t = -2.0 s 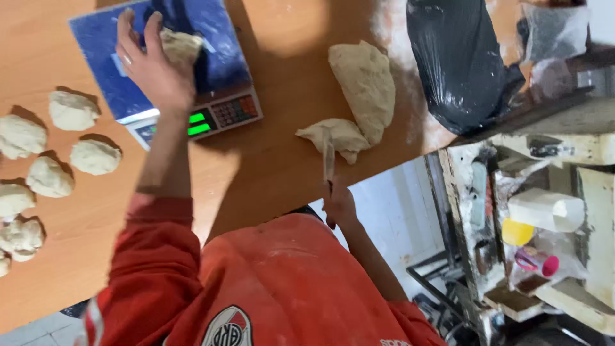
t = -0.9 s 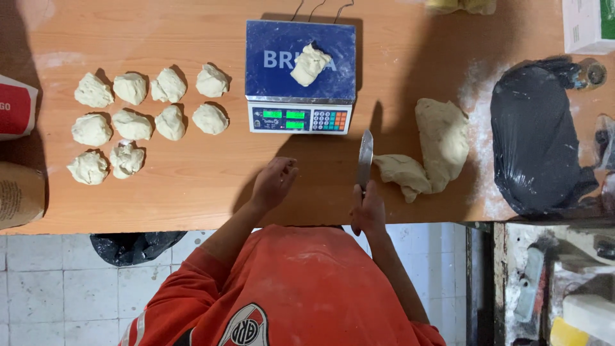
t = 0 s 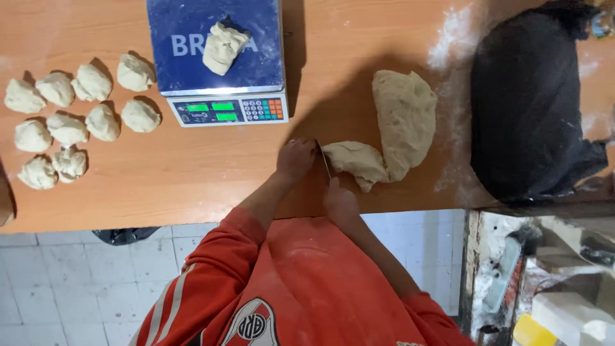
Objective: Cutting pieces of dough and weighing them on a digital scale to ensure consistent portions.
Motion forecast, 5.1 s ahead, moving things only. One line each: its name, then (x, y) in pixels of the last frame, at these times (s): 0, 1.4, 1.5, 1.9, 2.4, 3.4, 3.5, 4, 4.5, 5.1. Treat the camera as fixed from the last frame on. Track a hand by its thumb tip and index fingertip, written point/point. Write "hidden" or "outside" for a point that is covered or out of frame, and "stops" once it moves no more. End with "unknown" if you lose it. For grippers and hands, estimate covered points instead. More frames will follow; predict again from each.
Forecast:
kitchen knife: (326, 165) (329, 152) (330, 153) (322, 163) (289, 164) (252, 116) (268, 139) (272, 146) (374, 164) (362, 155)
dough portion: (225, 47) (225, 47) (225, 47) (225, 47) (225, 47) (162, 116) (140, 142) (93, 154) (109, 171) (109, 171)
left hand: (314, 149)/(312, 147) (204, 92)/(173, 57) (199, 90)/(154, 53) (182, 148)/(177, 150) (214, 164)/(211, 161) (140, 115)/(159, 101) (128, 141)/(126, 129) (85, 152)/(63, 143) (298, 170)/(303, 152) (361, 161)/(353, 140)
right hand: (327, 195)/(335, 181) (324, 172)/(330, 177) (323, 176)/(330, 178) (314, 184)/(320, 179) (280, 186)/(288, 187) (259, 160)/(264, 150) (267, 166)/(277, 163) (271, 176)/(280, 172) (366, 185)/(373, 187) (356, 176)/(371, 162)

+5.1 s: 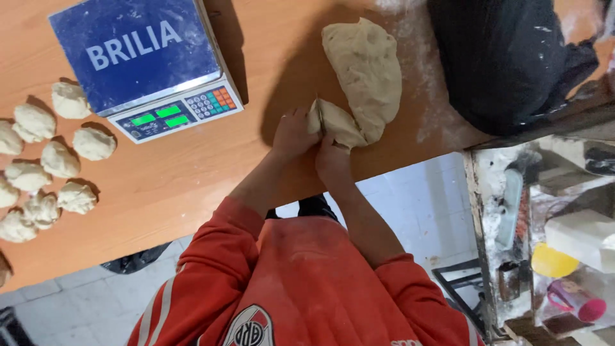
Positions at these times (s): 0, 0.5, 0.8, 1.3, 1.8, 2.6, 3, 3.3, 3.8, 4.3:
kitchen knife: (322, 123) (312, 118) (308, 142) (286, 159) (207, 135) (354, 197) (348, 153) (329, 129) (330, 159) (289, 160)
dough portion: (312, 120) (296, 137) (153, 59) (153, 40) (153, 40) (153, 40) (153, 40) (153, 40) (152, 46) (91, 54)
left hand: (319, 131)/(307, 110) (298, 141)/(294, 124) (145, 70)/(113, 38) (199, 190)/(202, 182) (133, 165)/(135, 158) (323, 138)/(322, 113) (324, 125)/(331, 119) (314, 119)/(316, 110) (125, 66)/(121, 65) (188, 165)/(188, 162)
right hand: (322, 146)/(332, 128) (319, 154)/(324, 142) (308, 165)/(313, 160) (281, 184)/(293, 186) (213, 158)/(227, 157) (340, 219)/(347, 223) (340, 173)/(344, 177) (327, 160)/(336, 140) (317, 180)/(324, 182) (281, 187)/(291, 188)

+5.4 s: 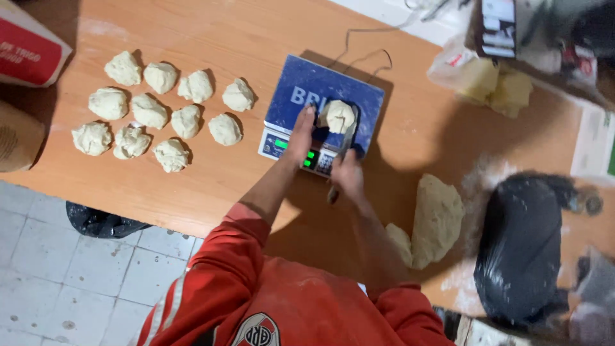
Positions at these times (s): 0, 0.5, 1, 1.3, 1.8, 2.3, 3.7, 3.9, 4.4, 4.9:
kitchen knife: (346, 146) (346, 199) (356, 220) (379, 269) (416, 263) (384, 245) (419, 285) (418, 279) (392, 252) (373, 229)
blue digital scale: (322, 115) (322, 115) (328, 121) (334, 124) (352, 120) stops
dough portion: (337, 116) (209, 153) (193, 164) stops
dough portion: hidden hidden hidden hidden hidden (354, 234) (347, 107) stops
left hand: (313, 112)/(312, 106) (212, 154)/(199, 141) (276, 137)/(264, 117) (314, 116)/(308, 89) (404, 249)/(417, 226) (379, 256)/(386, 238) (386, 256)/(377, 244) (386, 268)/(379, 238) (361, 247)/(365, 241) (369, 236)/(369, 224)
right hand: (341, 158)/(344, 160) (341, 221)/(343, 216) (347, 240)/(349, 245) (367, 284)/(365, 288) (405, 282)/(410, 283) (374, 269)/(379, 266) (407, 298)/(406, 301) (408, 290)/(408, 295) (388, 273)/(389, 275) (373, 260)/(379, 247)

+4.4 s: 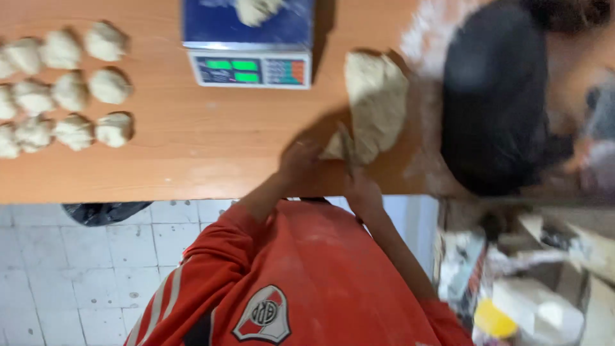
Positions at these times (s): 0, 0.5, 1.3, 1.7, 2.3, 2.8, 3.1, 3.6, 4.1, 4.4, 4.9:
kitchen knife: (348, 154) (325, 137) (350, 173) (325, 130) (340, 152) (350, 154) (344, 154) (332, 153) (347, 160) (363, 162) (344, 150)
dough portion: (257, 10) (257, 10) (257, 10) (257, 10) (257, 10) outside (249, 15) (135, 14) (112, 30) stops
left hand: (318, 160)/(321, 152) (313, 145)/(309, 133) (279, 160)/(277, 150) (248, 161)/(243, 147) (292, 130)/(289, 128) outside (229, 23)/outside (105, 17)/outside (110, 20)/(64, 10) (299, 151)/(303, 139) (334, 150)/(330, 137)
right hand: (349, 176)/(352, 178) (333, 169)/(337, 153) (342, 189)/(347, 195) (322, 155)/(332, 156) (330, 171)/(339, 174) (336, 184)/(343, 185) (334, 172)/(342, 174) (322, 173)/(331, 170) (337, 184)/(343, 184) (360, 187)/(370, 186) (368, 176)/(372, 170)

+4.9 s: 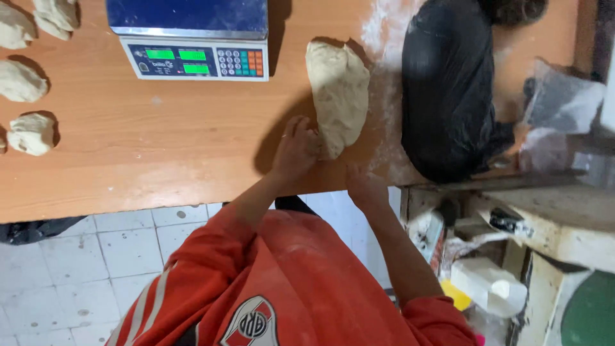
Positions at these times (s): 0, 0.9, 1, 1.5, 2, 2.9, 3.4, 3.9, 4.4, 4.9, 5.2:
kitchen knife: (328, 147) (295, 127) (320, 121) (348, 164) (337, 173) (283, 88) (201, 60) (310, 121) (347, 80) (341, 92) (339, 90)
dough portion: (315, 146) (287, 131) (283, 110) outside outside outside (131, 1) (71, 64) stops
left hand: (315, 147)/(312, 134) (273, 114)/(287, 116) (271, 100)/(269, 94) outside (266, 168)/(266, 163) (182, 26)/(168, 7) outside (68, 51)/(20, 36) (330, 89)/(321, 54) (329, 84)/(318, 58) (322, 65)/(304, 38)
right hand: (350, 172)/(353, 166) (309, 157)/(311, 155) (324, 151)/(327, 150) (336, 184)/(341, 186) (327, 191)/(332, 193) (283, 110)/(288, 118) (212, 105)/(224, 101) (308, 144)/(317, 143) (342, 111)/(355, 107) (352, 119)/(356, 109) (353, 126)/(359, 115)

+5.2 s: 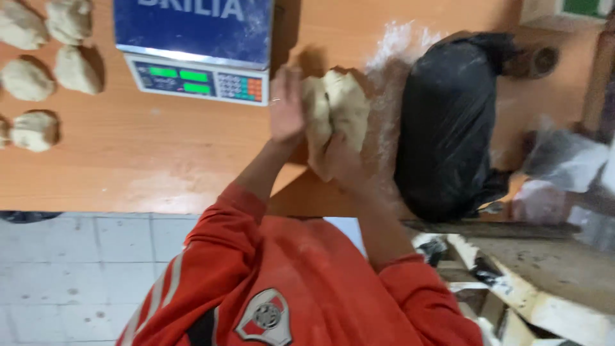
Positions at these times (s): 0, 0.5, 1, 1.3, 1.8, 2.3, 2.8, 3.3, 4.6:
kitchen knife: (330, 120) (323, 146) (326, 101) (332, 176) (356, 207) (370, 207) (347, 161) (225, 146) (246, 127)
large slab of dough: (336, 117) (336, 117) (336, 117) (336, 117) (325, 132) (325, 125) (323, 147) (303, 139) (315, 135)
left hand: (309, 100)/(293, 73) (297, 136)/(288, 108) (317, 168)/(314, 128) (311, 172)/(305, 132) (320, 97)/(302, 61) (315, 118)/(310, 97) (196, 158)/(154, 127) (185, 160)/(177, 118) (95, 18)/(128, 16)
right hand: (338, 158)/(346, 147) (333, 178)/(336, 174) (323, 133)/(333, 125) (340, 217)/(344, 211) (350, 231)/(361, 229) (362, 231)/(366, 229) (347, 185)/(350, 191) (233, 171)/(241, 167) (247, 171)/(244, 154)

